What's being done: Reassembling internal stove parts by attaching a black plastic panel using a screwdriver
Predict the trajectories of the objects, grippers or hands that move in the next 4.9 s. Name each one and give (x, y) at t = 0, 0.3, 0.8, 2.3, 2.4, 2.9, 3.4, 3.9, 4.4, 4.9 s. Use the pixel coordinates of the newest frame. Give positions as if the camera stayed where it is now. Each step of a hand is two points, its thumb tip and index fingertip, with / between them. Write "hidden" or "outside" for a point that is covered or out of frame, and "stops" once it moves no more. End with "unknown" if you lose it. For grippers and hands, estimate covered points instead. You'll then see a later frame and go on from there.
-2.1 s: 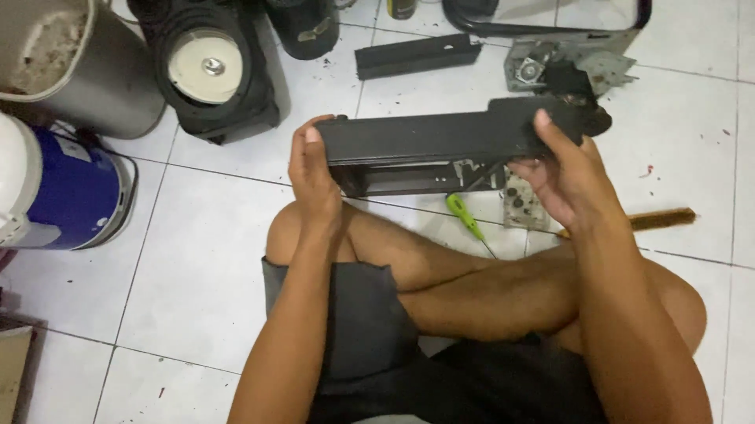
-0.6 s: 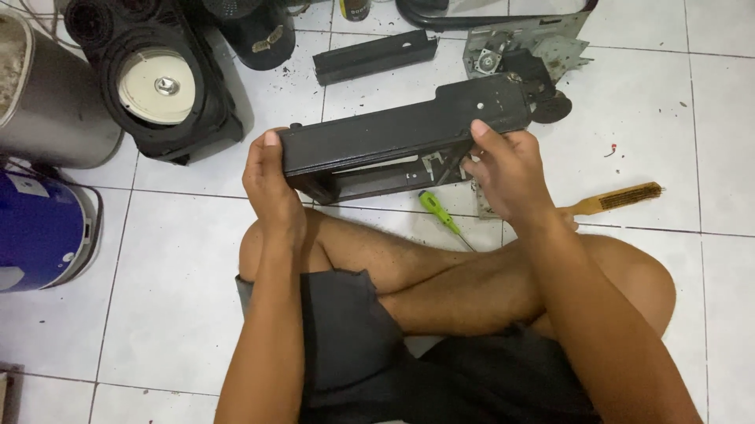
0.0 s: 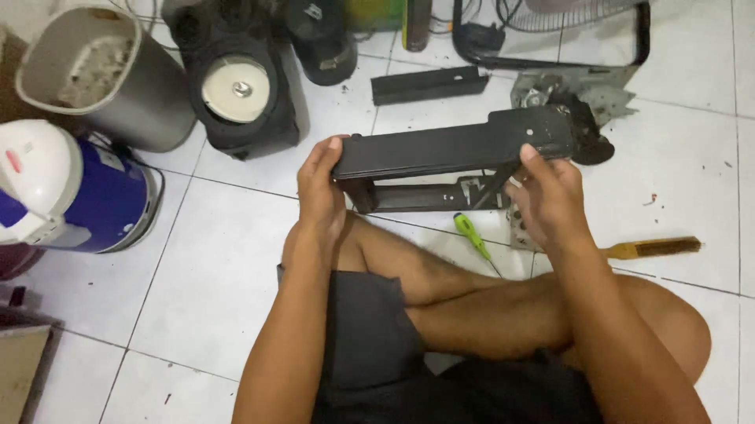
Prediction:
black stove body with long panel: (448, 153) (455, 142) (460, 145) (470, 151) (470, 152) (468, 156) (462, 153) (466, 148) stops
left hand: (338, 135)/(343, 130) (327, 137)/(350, 131) (340, 141)/(355, 149) (506, 145)/(490, 157) (504, 146)/(487, 158) (501, 146)/(482, 162) (513, 154)/(485, 129) (512, 162)/(500, 104) (502, 168)/(508, 107) (503, 166)/(509, 106)
right hand: (526, 144)/(523, 157) (531, 137)/(532, 156) (537, 138)/(532, 158) (542, 153)/(531, 151) (542, 153)/(531, 153) (544, 152)/(533, 158) (540, 153)/(530, 163) (608, 132)/(573, 164) (553, 190)/(543, 189) (534, 191)/(531, 193)

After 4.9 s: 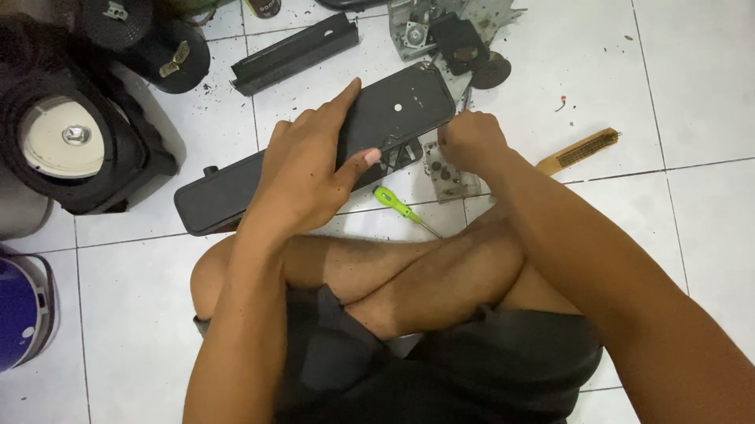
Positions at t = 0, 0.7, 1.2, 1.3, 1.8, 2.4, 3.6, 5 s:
right hand: (452, 145)/(450, 147) (457, 129)/(452, 134) (458, 142)/(451, 141) (460, 143)/(452, 142) (469, 146)/(458, 146) (473, 144)/(456, 142) (461, 149)/(454, 148) (494, 91)/(495, 74)

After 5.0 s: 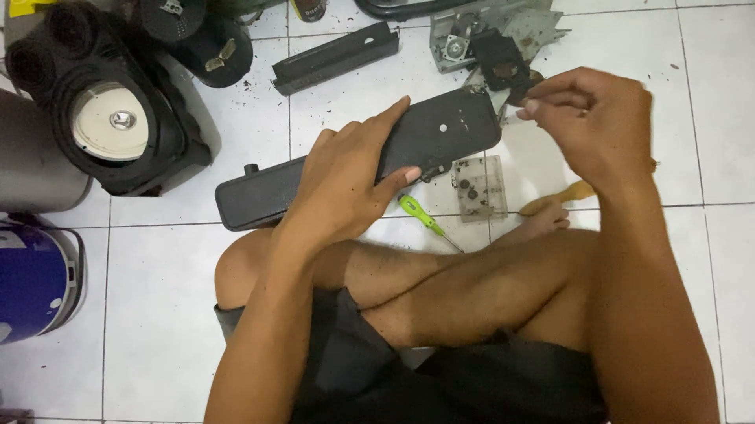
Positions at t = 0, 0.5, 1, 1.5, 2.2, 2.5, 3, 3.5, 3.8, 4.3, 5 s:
small screw: (521, 107) (444, 162) (427, 174) (425, 174) (424, 174) (428, 169) (424, 168) (427, 169) (425, 171) (424, 170) (418, 167)
left hand: (413, 176)/(402, 102) (415, 180)/(405, 102) (414, 184)/(402, 110) (409, 184)/(397, 118) stops
right hand: (529, 114)/(532, 97) (453, 172)/(456, 157) (441, 178)/(438, 169) (447, 177)/(438, 170) (443, 181)/(433, 171) (449, 175)/(442, 162) (442, 177)/(433, 165) (447, 177)/(438, 166) (444, 173)/(433, 167) (437, 172)/(434, 168) (436, 175)/(432, 166)

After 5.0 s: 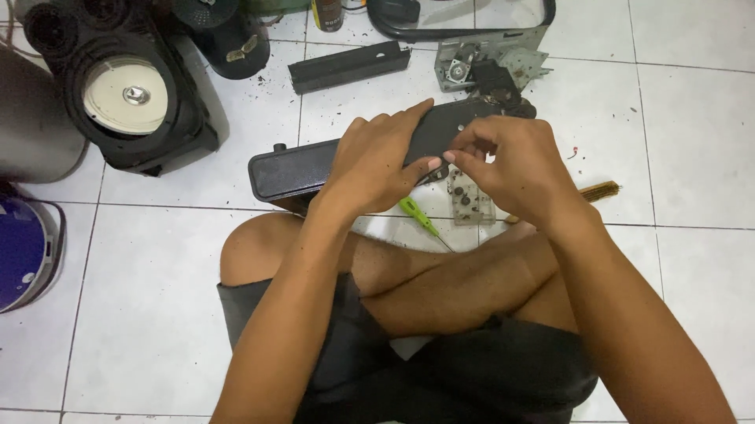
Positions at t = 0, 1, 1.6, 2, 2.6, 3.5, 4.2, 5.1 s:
left hand: (431, 163)/(423, 108) (431, 163)/(425, 108) (433, 163)/(425, 108) (433, 160)/(425, 103) (432, 159)/(424, 103) (432, 157)/(423, 101) (433, 157)/(424, 101) (430, 150)/(449, 118)
right hand: (460, 161)/(457, 153) (459, 159)/(456, 151) (461, 159)/(457, 152) (463, 156)/(458, 150) (460, 157)/(459, 152) (462, 151)/(457, 146) (460, 150)/(457, 144) (422, 220)/(420, 199)

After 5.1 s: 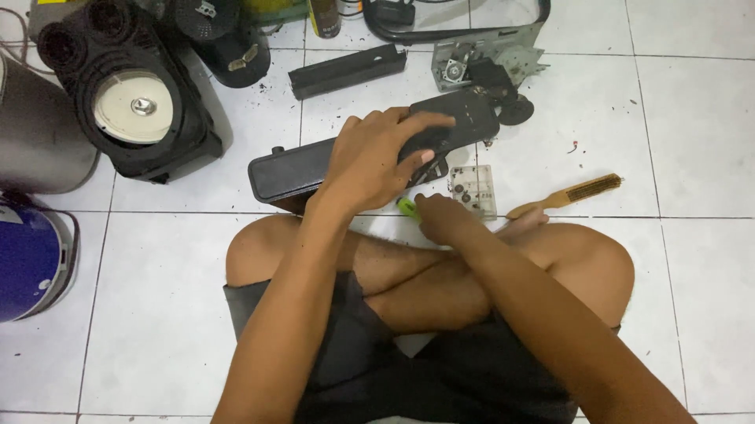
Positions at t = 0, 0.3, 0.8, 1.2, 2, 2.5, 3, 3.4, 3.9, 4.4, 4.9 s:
green-handled screwdriver: (421, 217) (446, 218) (550, 89) (514, 96) (515, 96) (524, 100) (527, 107) (526, 113) (471, 134) (491, 141) (468, 144)
left hand: (428, 152)/(445, 121) (428, 150)/(449, 129) (428, 153)/(443, 138) (427, 153)/(442, 137) (429, 156)/(442, 142) (427, 156)/(440, 142) (437, 153)/(438, 144) (440, 154)/(438, 148) (431, 153)/(435, 142) (429, 151)/(438, 142) (423, 155)/(438, 132)
right hand: (426, 223)/(423, 202) (440, 224)/(433, 205) (547, 98)/(552, 71) (506, 108)/(511, 81) (509, 108)/(511, 79) (516, 114)/(520, 85) (518, 117)/(522, 94) (495, 123)/(496, 118) (447, 140)/(464, 140) (464, 148)/(470, 142) (460, 146)/(459, 142)

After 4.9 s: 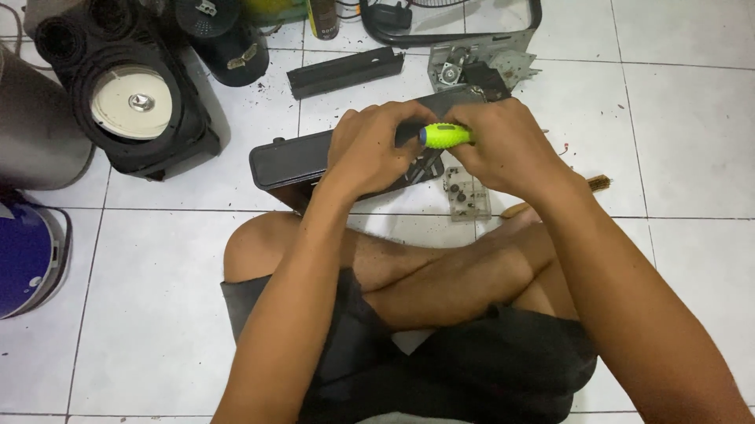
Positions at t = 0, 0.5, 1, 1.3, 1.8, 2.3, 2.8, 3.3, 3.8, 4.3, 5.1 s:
green-handled screwdriver: (461, 137) (457, 136) (478, 129) (481, 132) (471, 135) (475, 136) (472, 142) (474, 141) (508, 124) (538, 95) (482, 133)
right hand: (454, 140)/(452, 136) (463, 139)/(458, 135) (454, 136)/(458, 137) (454, 140)/(455, 137) (449, 139)/(445, 131) (453, 142)/(449, 133) (450, 145)/(446, 136) (445, 142)/(450, 134) (471, 120)/(476, 118) (508, 88)/(507, 104) (450, 133)/(452, 140)

